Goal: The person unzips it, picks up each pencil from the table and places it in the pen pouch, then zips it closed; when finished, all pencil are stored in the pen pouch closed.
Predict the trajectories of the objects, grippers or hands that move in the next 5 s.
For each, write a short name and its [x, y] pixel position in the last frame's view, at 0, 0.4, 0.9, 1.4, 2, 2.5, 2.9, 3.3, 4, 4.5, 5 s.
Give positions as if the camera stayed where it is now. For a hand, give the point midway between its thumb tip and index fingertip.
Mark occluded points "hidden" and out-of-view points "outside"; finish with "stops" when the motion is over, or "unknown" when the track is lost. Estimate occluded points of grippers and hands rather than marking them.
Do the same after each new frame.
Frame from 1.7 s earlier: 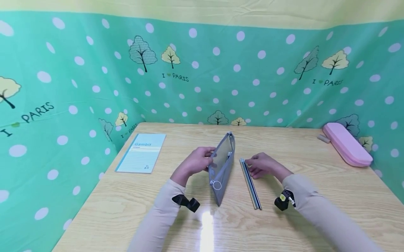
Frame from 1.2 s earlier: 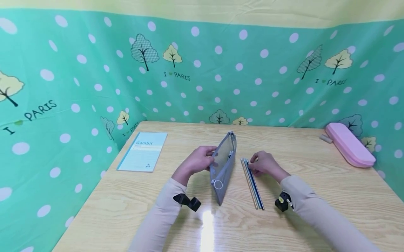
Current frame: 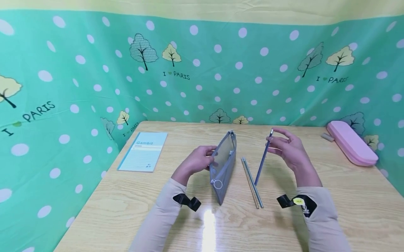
dark blue pencil: [264, 157] [255, 150] [246, 147] [232, 150] [229, 154] [227, 157] hidden hidden hidden hidden hidden
right hand: [270, 134] [265, 127] [257, 124] [246, 128] [235, 134] [234, 137] [233, 139] [243, 138] [247, 163] [245, 168] [250, 163]

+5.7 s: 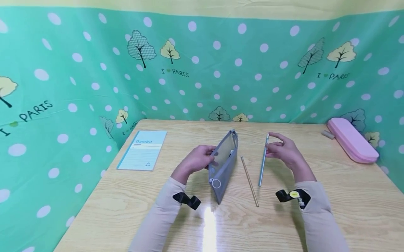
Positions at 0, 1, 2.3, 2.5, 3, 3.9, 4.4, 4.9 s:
light blue metallic pencil: [264, 160] [253, 152] [229, 150] [229, 150] [227, 153] hidden hidden hidden
right hand: [266, 139] [261, 130] [239, 129] [235, 130] [230, 135] [236, 134] [245, 138] [244, 160]

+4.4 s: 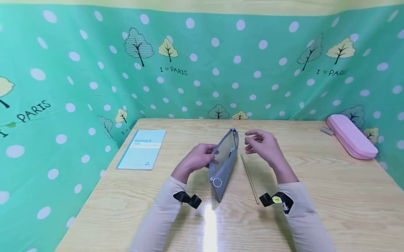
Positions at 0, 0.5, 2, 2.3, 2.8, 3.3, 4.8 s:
yellow wooden pencil: [250, 179] [250, 179] [254, 157] [252, 150] [241, 146] [234, 148] [230, 152]
right hand: [245, 136] [244, 158] [258, 138] [259, 131] [251, 126] [243, 128] [231, 136]

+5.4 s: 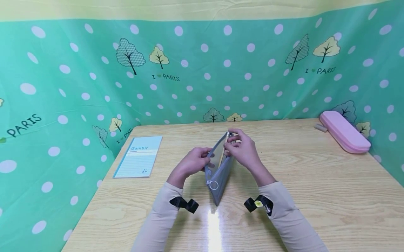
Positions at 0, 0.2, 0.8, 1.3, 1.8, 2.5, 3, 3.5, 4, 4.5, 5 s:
gray mesh pen pouch: [218, 167] [219, 167] [218, 167] [220, 166] [227, 162] [245, 156] [244, 156] [243, 157] [239, 158] [228, 160] hidden
left hand: [210, 156] [210, 156] [210, 156] [210, 156] [211, 151] [215, 155] [214, 155] [213, 156] [208, 154] [197, 151] unknown
right hand: [224, 138] [225, 137] [218, 146] [208, 185] [211, 174] [216, 154] [212, 156] [217, 150] [225, 147] [245, 145] unknown

